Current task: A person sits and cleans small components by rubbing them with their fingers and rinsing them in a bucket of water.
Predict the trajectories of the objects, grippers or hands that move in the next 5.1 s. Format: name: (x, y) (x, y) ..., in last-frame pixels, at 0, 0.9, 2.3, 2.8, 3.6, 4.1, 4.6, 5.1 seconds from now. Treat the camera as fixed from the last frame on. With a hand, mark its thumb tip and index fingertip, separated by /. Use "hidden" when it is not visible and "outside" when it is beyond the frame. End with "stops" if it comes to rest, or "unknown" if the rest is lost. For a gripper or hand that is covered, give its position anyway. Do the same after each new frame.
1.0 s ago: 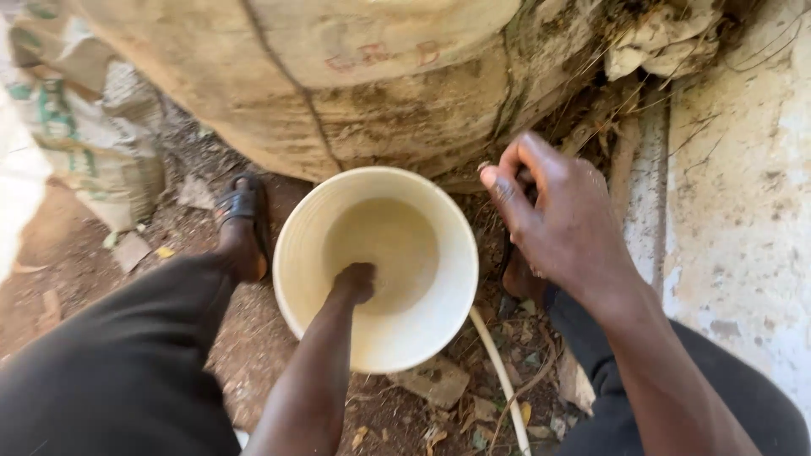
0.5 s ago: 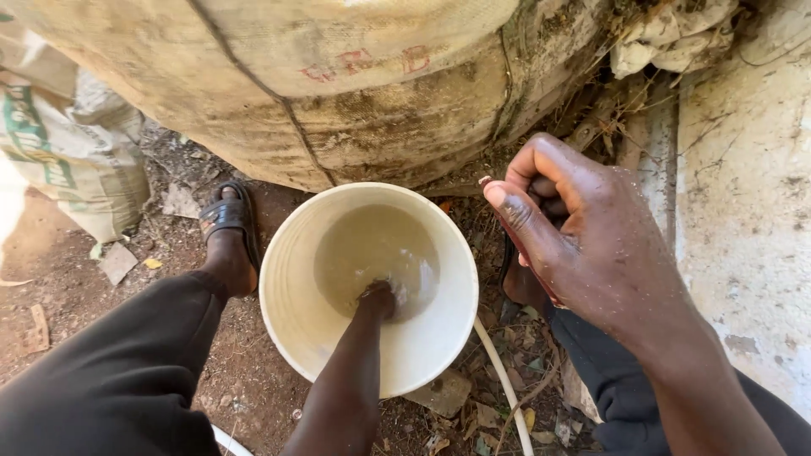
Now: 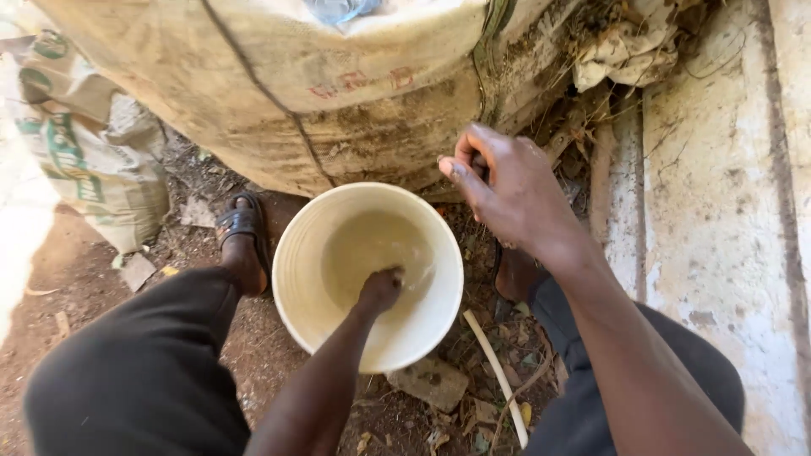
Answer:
small red-handled tool: hidden hidden hidden hidden hidden hidden (390, 204) (426, 210)
small clear tube: hidden hidden hidden hidden hidden (375, 208) (360, 198) (378, 198)
bunch of small clear tubes: (398, 275) (402, 252) hidden hidden (382, 275) (361, 224) (349, 181) hidden
left hand: (395, 283)/(403, 273) (402, 243)/(402, 259) (377, 271)/(354, 260) (399, 304)/(393, 313) (390, 270)/(396, 269) (365, 191)/(390, 188) (331, 162)/(351, 156) (362, 175)/(399, 186)
right hand: (449, 168)/(463, 182) (439, 157)/(450, 167) (428, 178)/(455, 190) (427, 187)/(455, 200) (435, 175)/(449, 182) (404, 209)/(412, 205) (354, 221)/(355, 192) (378, 215)/(384, 182)

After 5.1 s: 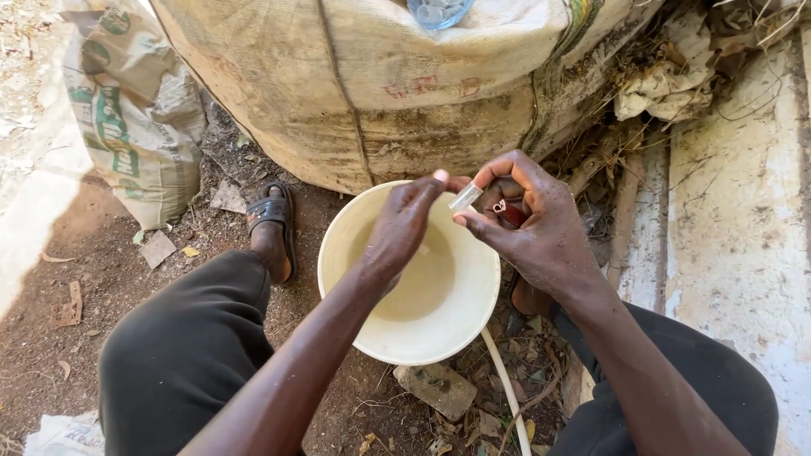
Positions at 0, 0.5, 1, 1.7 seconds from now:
small red-handled tool: (509, 213) (504, 184) (506, 195) (496, 229)
small clear tube: (465, 198) (457, 176) (455, 172) (436, 175)
left hand: (441, 177)/(467, 191) (448, 177)/(465, 165) (444, 176)/(463, 161) (435, 170)/(452, 163)
right hand: (463, 213)/(473, 184) (505, 191)/(499, 181) (493, 199)/(502, 191) (457, 225)/(440, 172)

